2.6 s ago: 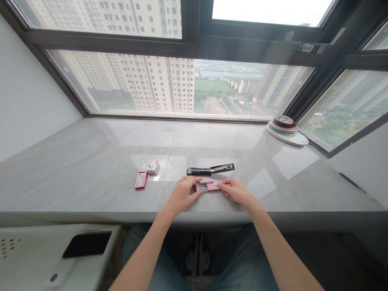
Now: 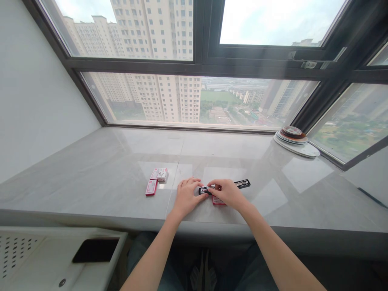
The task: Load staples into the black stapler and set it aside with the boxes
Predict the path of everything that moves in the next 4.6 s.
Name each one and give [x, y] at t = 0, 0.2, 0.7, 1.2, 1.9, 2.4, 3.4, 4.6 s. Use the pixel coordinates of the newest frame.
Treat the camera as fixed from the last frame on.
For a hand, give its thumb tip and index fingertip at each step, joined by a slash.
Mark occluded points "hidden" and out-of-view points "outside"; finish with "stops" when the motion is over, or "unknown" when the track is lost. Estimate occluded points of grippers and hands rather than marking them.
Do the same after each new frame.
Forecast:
pink staple box: [219, 200] [219, 200] [219, 200] [219, 200] [219, 200] [205, 196] [211, 198] hidden
pink staple box: [151, 188] [151, 188] [151, 188] [151, 188] [151, 188] [151, 188] [176, 195] [210, 198]
left hand: [207, 195]/[205, 188] [207, 194]/[205, 188] [208, 194]/[205, 188] [207, 193]/[205, 187] [200, 192]/[207, 187] [205, 204]/[209, 181] [180, 203]/[176, 187] [155, 178]/[158, 168]
right hand: [210, 189]/[209, 188] [213, 189]/[213, 186] [216, 192]/[216, 190] [239, 186]/[236, 186] [220, 185]/[221, 183] [230, 188]/[226, 183] [226, 188]/[222, 186] [220, 192]/[219, 186]

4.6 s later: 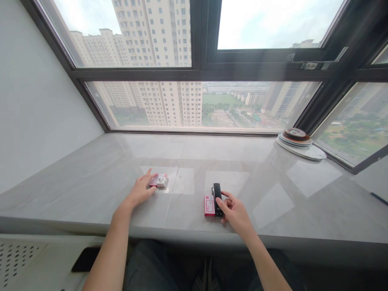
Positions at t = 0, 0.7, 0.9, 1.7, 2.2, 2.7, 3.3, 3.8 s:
black stapler: [217, 200] [218, 198] [218, 199] [216, 199] [222, 197] [285, 189] [288, 188] [288, 188]
pink staple box: [153, 180] [210, 202] [210, 203] [207, 202] [215, 201] [279, 194] stops
small white patterned box: [162, 181] [162, 181] [162, 181] [198, 188] [211, 187] [268, 180] stops
left hand: [154, 185]/[157, 174] [214, 214]/[214, 193] [217, 220]/[215, 192] [197, 182]/[200, 184] [212, 187]/[208, 183] [271, 179]/[256, 172] [230, 187]/[235, 188] [198, 198]/[199, 183]
right hand: [219, 199]/[219, 193] [219, 199]/[218, 194] [221, 198]/[219, 193] [211, 217]/[212, 197] [220, 217]/[217, 201] [282, 206]/[278, 200] [269, 195]/[267, 186] [223, 195]/[224, 181]

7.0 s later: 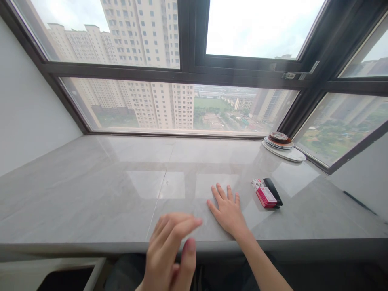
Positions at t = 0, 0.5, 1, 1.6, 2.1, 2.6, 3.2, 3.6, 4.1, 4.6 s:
black stapler: [273, 192] [261, 192] [250, 193] [210, 194] [222, 198] [220, 198] [220, 199] [211, 202] [201, 203] [213, 201]
pink staple box: hidden hidden hidden hidden [183, 202] [183, 202] [182, 201] [199, 218] stops
pink staple box: [267, 196] [255, 196] [243, 196] [187, 195] [152, 184] [141, 207] stops
small white patterned box: [258, 184] [258, 184] [237, 184] [186, 185] stops
left hand: [191, 216]/[192, 205] [190, 206]/[190, 190] [190, 204]/[191, 191] [192, 198]/[184, 186] [157, 184]/[151, 177] [146, 206]/[139, 199] [187, 199]/[181, 188] [204, 226]/[205, 211] [194, 229]/[197, 207] [192, 227]/[193, 216]
right hand: [211, 200]/[213, 186] [256, 185]/[255, 179] [248, 189]/[245, 193] [211, 190]/[209, 190] [224, 195]/[222, 191] [220, 195]/[220, 193] [219, 200]/[223, 190] [216, 206]/[209, 195] [209, 187]/[206, 188] [220, 210]/[220, 219]

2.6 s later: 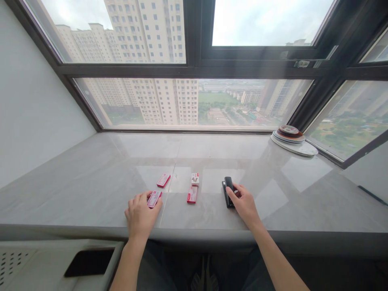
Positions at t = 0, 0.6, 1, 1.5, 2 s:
black stapler: [229, 192] [228, 193] [220, 195] [210, 196] [222, 194]
pink staple box: [192, 195] [192, 194] [208, 209] stops
left hand: [159, 198]/[152, 191] [196, 192]/[190, 182] [213, 217]/[214, 203] [204, 219]/[206, 199] [202, 218]/[203, 207]
right hand: [229, 189]/[228, 187] [228, 193]/[231, 184] [225, 198]/[218, 189] [218, 181]/[214, 182] [228, 203]/[229, 211]

